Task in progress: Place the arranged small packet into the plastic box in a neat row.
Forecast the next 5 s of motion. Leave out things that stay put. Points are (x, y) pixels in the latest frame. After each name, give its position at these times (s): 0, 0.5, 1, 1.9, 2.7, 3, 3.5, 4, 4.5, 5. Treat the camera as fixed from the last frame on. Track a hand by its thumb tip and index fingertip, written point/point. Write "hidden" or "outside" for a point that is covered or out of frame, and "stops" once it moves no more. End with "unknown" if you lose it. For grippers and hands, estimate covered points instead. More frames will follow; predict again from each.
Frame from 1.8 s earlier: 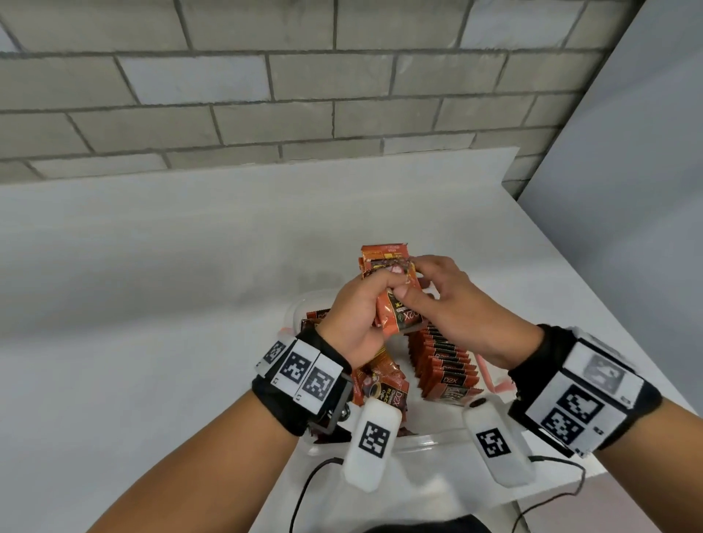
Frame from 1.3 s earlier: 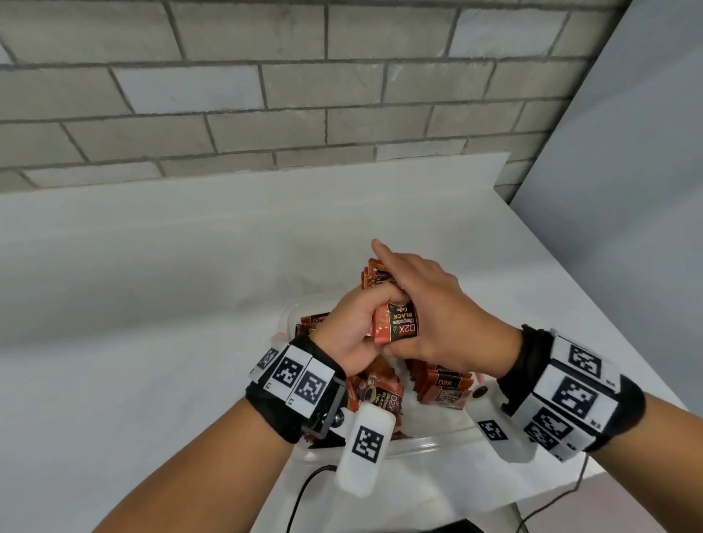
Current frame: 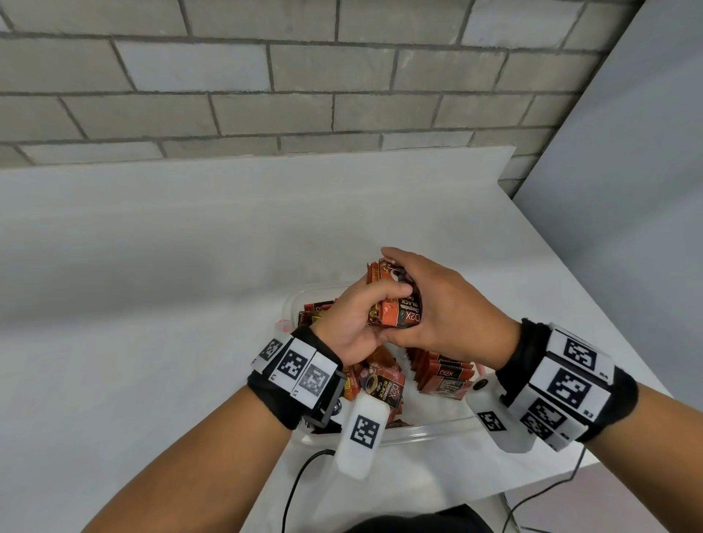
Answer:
stack of orange coffee packets: (393, 296) (394, 295) (382, 305) (370, 294) (368, 304) (370, 304) (369, 304) (394, 319) (367, 305) (376, 301)
orange coffee packet: hidden (404, 293) (428, 282) (444, 389) (443, 391) (443, 392) (446, 392) (451, 396) stops
orange coffee packet: hidden hidden hidden hidden hidden hidden hidden (400, 327) (414, 297) (410, 325)
left hand: (411, 287)/(417, 275) (408, 291)/(418, 269) (400, 297)/(415, 286) (395, 284)/(393, 269) (390, 292)/(392, 275) (391, 294)/(395, 277) (389, 290)/(391, 284) (408, 326)/(418, 303) (379, 278)/(394, 284) (400, 309)/(407, 288)
right hand: (376, 339)/(378, 246) (384, 312)/(392, 246) (442, 271)/(433, 263) (461, 374)/(459, 378) (459, 375)/(458, 385) (461, 377)/(460, 385) (459, 379)/(461, 376) (443, 323)/(436, 306) (429, 305)/(445, 302) (420, 309)/(411, 272)

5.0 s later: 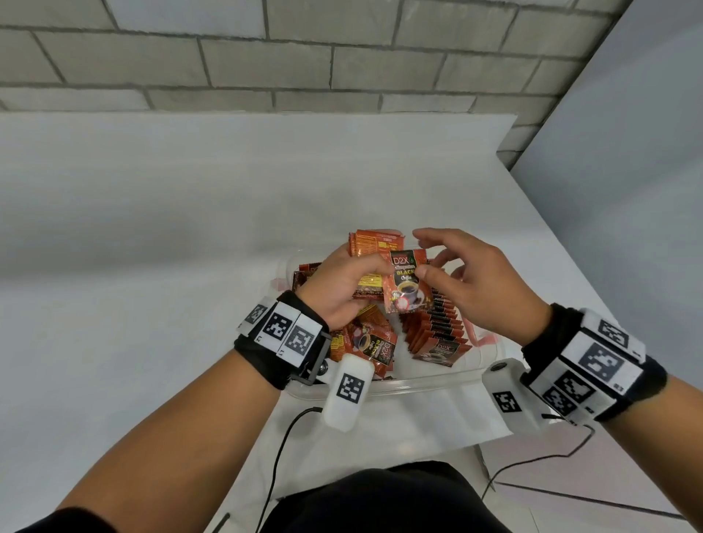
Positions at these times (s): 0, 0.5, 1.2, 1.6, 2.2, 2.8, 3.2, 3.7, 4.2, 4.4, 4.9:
stack of orange coffee packets: (372, 259) (363, 257) (373, 259) (373, 260) (395, 265) (369, 253) (372, 251) (372, 251) (372, 257) stops
orange coffee packet: (406, 280) (435, 344) (438, 353) (437, 355) (444, 353) (444, 353) (444, 353) (444, 353) hidden hidden hidden
orange coffee packet: hidden hidden hidden hidden (408, 271) (404, 257) (418, 240) (434, 257) (442, 350) (438, 354) (436, 354)
left hand: (396, 267)/(404, 247) (384, 238)/(387, 238) (391, 241)/(396, 241) (392, 242)/(395, 243) (419, 267)/(428, 246) (395, 253)/(399, 221) (405, 254)/(406, 218) (408, 247)/(400, 219) (394, 240)/(396, 231) stops
right hand: (416, 268)/(409, 231) (452, 344)/(450, 343) (458, 340)/(457, 341) (451, 346)/(450, 336) (420, 259)/(414, 230) (417, 267)/(418, 248) (429, 254)/(430, 240) (451, 252)/(450, 248) (452, 343)/(443, 340) (453, 348)/(455, 347) (453, 348)/(461, 350)

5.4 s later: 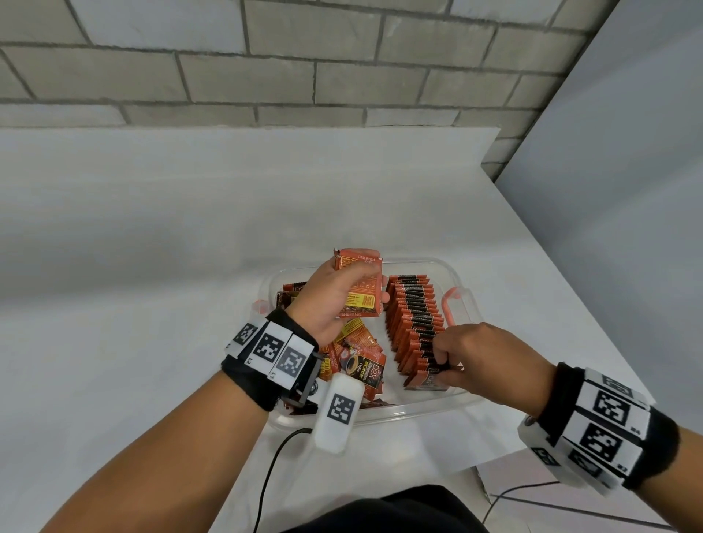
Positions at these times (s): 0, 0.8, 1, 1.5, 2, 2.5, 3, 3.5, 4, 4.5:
stack of orange coffee packets: (359, 282) (349, 279) (338, 272) (353, 277) (349, 278) (362, 283) (364, 288) (362, 288) (374, 293) (366, 287)
orange coffee packet: hidden (378, 246) (372, 268) (396, 261) (414, 317) (433, 379) (430, 383) (428, 384) (429, 380) (432, 387)
left hand: (377, 264)/(381, 254) (354, 232)/(373, 249) (362, 256)/(369, 234) (383, 271)/(380, 236) (360, 243)/(362, 240) (373, 246)/(384, 245) (377, 250)/(388, 250) (377, 251)/(387, 251) (378, 279)/(386, 261) (390, 255)/(397, 256)
right hand: (432, 375)/(439, 361) (397, 259)/(411, 253) (385, 303)/(387, 280) (412, 264)/(414, 261) (436, 313)/(434, 309) (448, 372)/(442, 376) (449, 367)/(451, 373) (445, 372)/(451, 376) (448, 371)/(453, 369) (411, 281)/(417, 273)

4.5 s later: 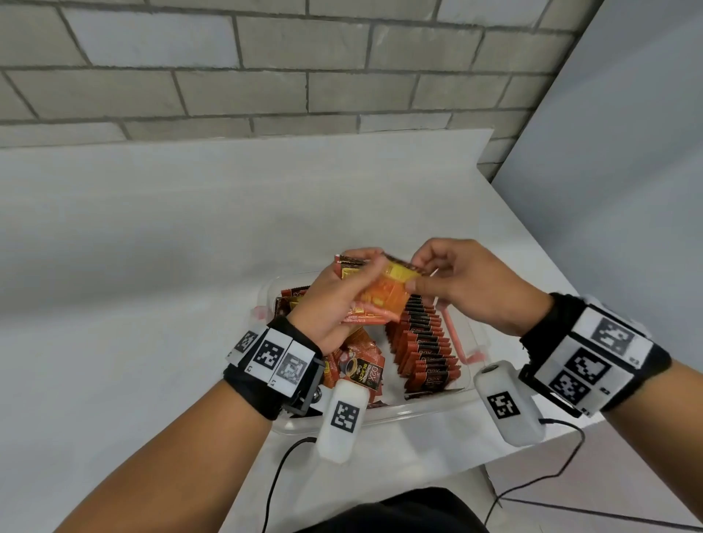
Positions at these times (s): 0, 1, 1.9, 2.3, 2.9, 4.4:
stack of orange coffee packets: (360, 290) (339, 278) (344, 284) (345, 285) (345, 285) (337, 280)
orange coffee packet: (388, 287) (414, 330) (427, 382) (423, 386) (421, 386) (428, 392)
left hand: (383, 257)/(390, 258) (358, 250)/(361, 245) (360, 259)/(367, 252) (362, 260)/(368, 253) (361, 260)/(369, 254) (362, 272)/(372, 253)
right hand: (405, 283)/(410, 274) (426, 314)/(414, 310) (439, 368)/(433, 374) (435, 366)/(435, 377) (435, 369)/(439, 374) (382, 287)/(380, 270)

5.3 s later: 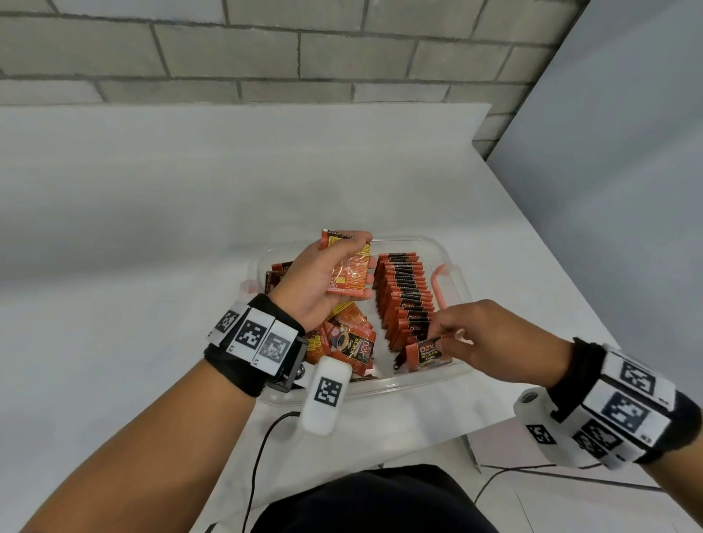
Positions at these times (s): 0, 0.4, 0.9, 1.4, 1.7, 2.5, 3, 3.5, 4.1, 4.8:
stack of orange coffee packets: (347, 264) (349, 264) (350, 262) (350, 261) (349, 271) (382, 308) (384, 309) (383, 305) (384, 304) (377, 287)
orange coffee packet: (426, 353) (419, 359) (416, 361) (417, 362) (422, 367) stops
left hand: (363, 239)/(375, 237) (366, 239)/(376, 236) (365, 238)/(376, 235) (364, 237)/(375, 234) (373, 252)/(373, 249) (391, 303)/(401, 298) (394, 297)/(395, 290) (390, 293)/(402, 290) (386, 295)/(399, 290) (378, 284)/(392, 275)
right hand: (436, 342)/(428, 344) (436, 345)/(423, 348) (443, 342)/(436, 358) (440, 354)/(437, 354) (431, 327)/(429, 322) (427, 298)/(430, 308) (422, 297)/(424, 307) (419, 292)/(421, 302) (420, 287)/(416, 294) (411, 272)/(416, 283)

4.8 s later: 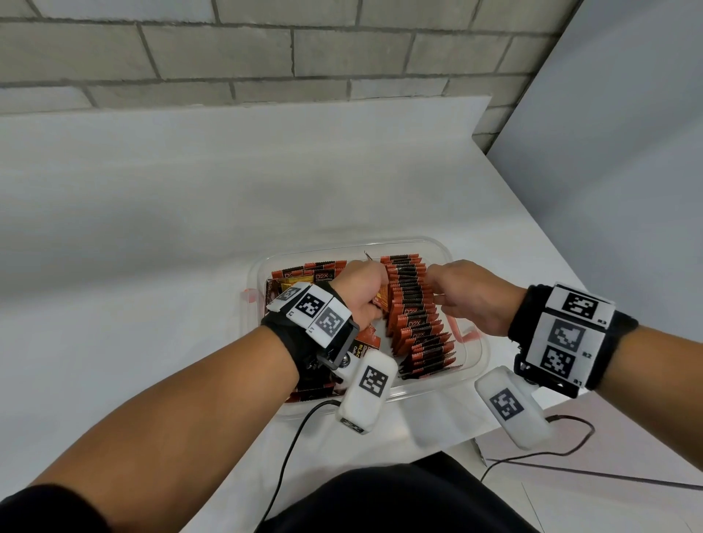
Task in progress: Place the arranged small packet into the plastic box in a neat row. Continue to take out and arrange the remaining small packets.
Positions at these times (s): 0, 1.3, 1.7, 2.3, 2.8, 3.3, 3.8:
stack of orange coffee packets: (380, 292) (382, 291) (381, 292) (285, 236) (214, 301) (217, 303) (209, 301)
small bunch of orange coffee packets: (366, 342) (366, 342) (366, 342) (366, 342) (330, 345) (324, 358) (334, 339)
left hand: (381, 289)/(395, 280) (385, 270)/(392, 268) (384, 267)/(391, 266) (295, 227)/(314, 213) (241, 292)/(243, 274) (246, 291)/(245, 272) (235, 280)/(235, 268)
right hand: (414, 276)/(419, 287) (413, 267)/(412, 274) (417, 264)/(416, 277) (432, 268)/(426, 273) (349, 323)/(352, 331) (327, 365)/(337, 341) (353, 337)/(360, 318)

